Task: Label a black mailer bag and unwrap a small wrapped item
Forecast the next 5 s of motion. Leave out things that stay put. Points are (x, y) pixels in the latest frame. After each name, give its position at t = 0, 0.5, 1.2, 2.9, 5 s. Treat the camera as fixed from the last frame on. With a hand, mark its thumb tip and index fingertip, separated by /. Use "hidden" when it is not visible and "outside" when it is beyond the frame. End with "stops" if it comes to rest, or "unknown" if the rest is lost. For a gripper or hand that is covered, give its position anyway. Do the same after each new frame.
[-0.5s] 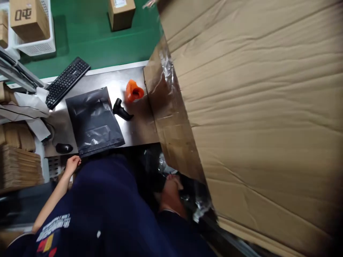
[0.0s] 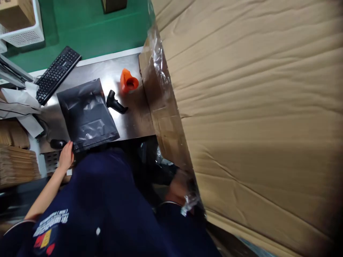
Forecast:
black mailer bag: (87, 116) (90, 116) (91, 122) (91, 121) (90, 119)
left hand: (71, 153)/(72, 143) (74, 152)/(78, 141) (73, 159)/(80, 147) (70, 132)/(72, 132) outside

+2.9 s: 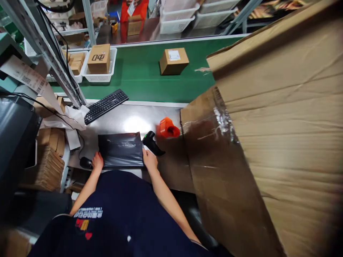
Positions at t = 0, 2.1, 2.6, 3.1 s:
white shipping label: hidden outside (117, 139) (122, 155)
left hand: (99, 153)/(99, 153) outside/(6, 70) (117, 142)/(114, 145) (111, 154)/(110, 155)

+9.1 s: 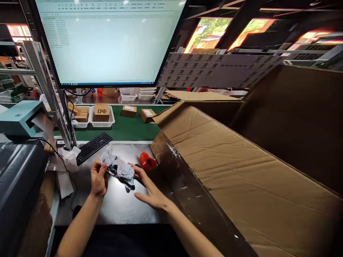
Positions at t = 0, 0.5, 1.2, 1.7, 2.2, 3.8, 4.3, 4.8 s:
crumpled gray-white wrapped item: (118, 168) (113, 167) (120, 166) (115, 178) (117, 179) (120, 181) (120, 182) (120, 179)
left hand: (107, 163)/(102, 168) (99, 159)/(101, 159) (112, 175)/(107, 169) (120, 196)/(122, 196) (120, 204)/(125, 206) (123, 196)/(124, 205) unknown
right hand: (132, 189)/(128, 169) (120, 184)/(122, 170) (138, 177)/(132, 170) (133, 181)/(127, 178) (135, 181)/(129, 177) (138, 183)/(133, 174) (137, 184)/(132, 174) (137, 185)/(135, 170)

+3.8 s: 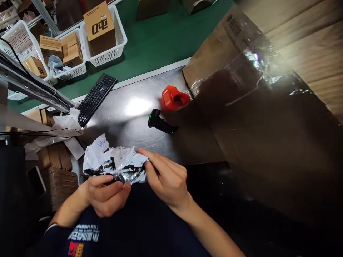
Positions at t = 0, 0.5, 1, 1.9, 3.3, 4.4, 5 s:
crumpled gray-white wrapped item: (115, 161) (116, 164) (113, 163) (118, 174) (113, 165) (121, 157) (123, 170)
right hand: (146, 159)/(135, 149) (146, 159)/(135, 149) (145, 163)/(135, 149) (133, 168)/(121, 168) (127, 174)/(122, 166) (129, 171)/(124, 170) (128, 170)/(129, 169)

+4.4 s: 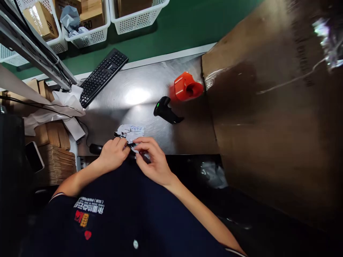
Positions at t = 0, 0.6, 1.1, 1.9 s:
crumpled gray-white wrapped item: (129, 138) (131, 152) (130, 147) (138, 126)
left hand: (127, 149)/(127, 149) (129, 150)/(129, 143) (125, 145)/(122, 146) (127, 130)/(118, 121)
right hand: (138, 153)/(134, 150) (139, 151)/(141, 150) (134, 164)/(137, 137) (143, 122)/(144, 117)

